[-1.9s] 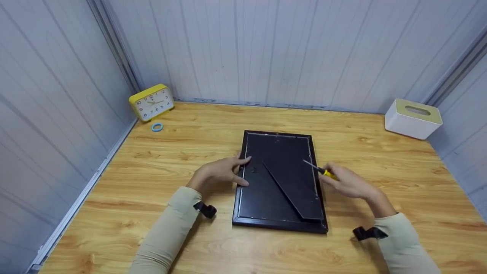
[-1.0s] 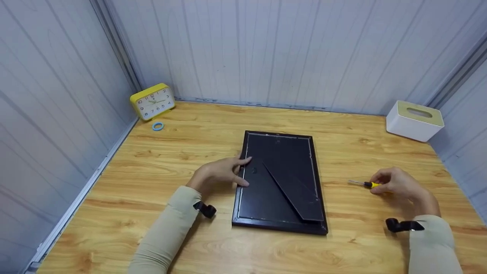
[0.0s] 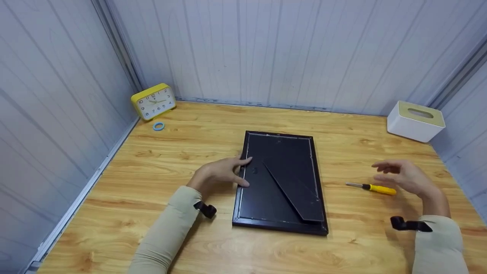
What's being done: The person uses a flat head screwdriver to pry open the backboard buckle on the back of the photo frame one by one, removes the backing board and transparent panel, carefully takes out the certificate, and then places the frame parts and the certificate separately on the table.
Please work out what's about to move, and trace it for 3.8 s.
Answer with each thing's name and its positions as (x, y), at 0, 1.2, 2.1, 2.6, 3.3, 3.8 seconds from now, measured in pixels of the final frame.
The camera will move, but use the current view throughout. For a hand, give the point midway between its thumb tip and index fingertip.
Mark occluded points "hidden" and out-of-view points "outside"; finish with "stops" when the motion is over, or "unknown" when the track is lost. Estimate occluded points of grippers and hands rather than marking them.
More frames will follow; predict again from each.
black backing board with stand: (280, 177) (280, 177) (280, 176) (279, 174) (275, 151) (272, 145)
left hand: (249, 168) (247, 167) (249, 158) (246, 154) (241, 138) (237, 136)
right hand: (369, 170) (301, 186) (304, 187) (302, 186) (302, 165) (305, 160)

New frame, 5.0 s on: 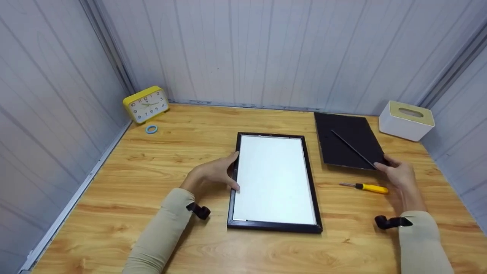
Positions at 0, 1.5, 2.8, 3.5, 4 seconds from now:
black photo frame: (274, 180) (274, 180) (271, 194) stops
red-bordered paper certificate: (273, 178) (273, 178) (273, 178) (269, 191) (266, 192)
left hand: (238, 167) (239, 168) (238, 182) unknown
right hand: (377, 156) (375, 161) (300, 205) (299, 201) (294, 190)

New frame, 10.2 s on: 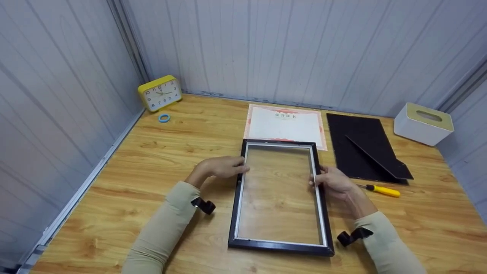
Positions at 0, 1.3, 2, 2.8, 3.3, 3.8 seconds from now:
transparent panel: (279, 193) (279, 192) (216, 148) (199, 145) (204, 144) (204, 147)
left hand: (243, 168) (263, 165) (209, 112) (186, 126) (197, 129) (197, 131)

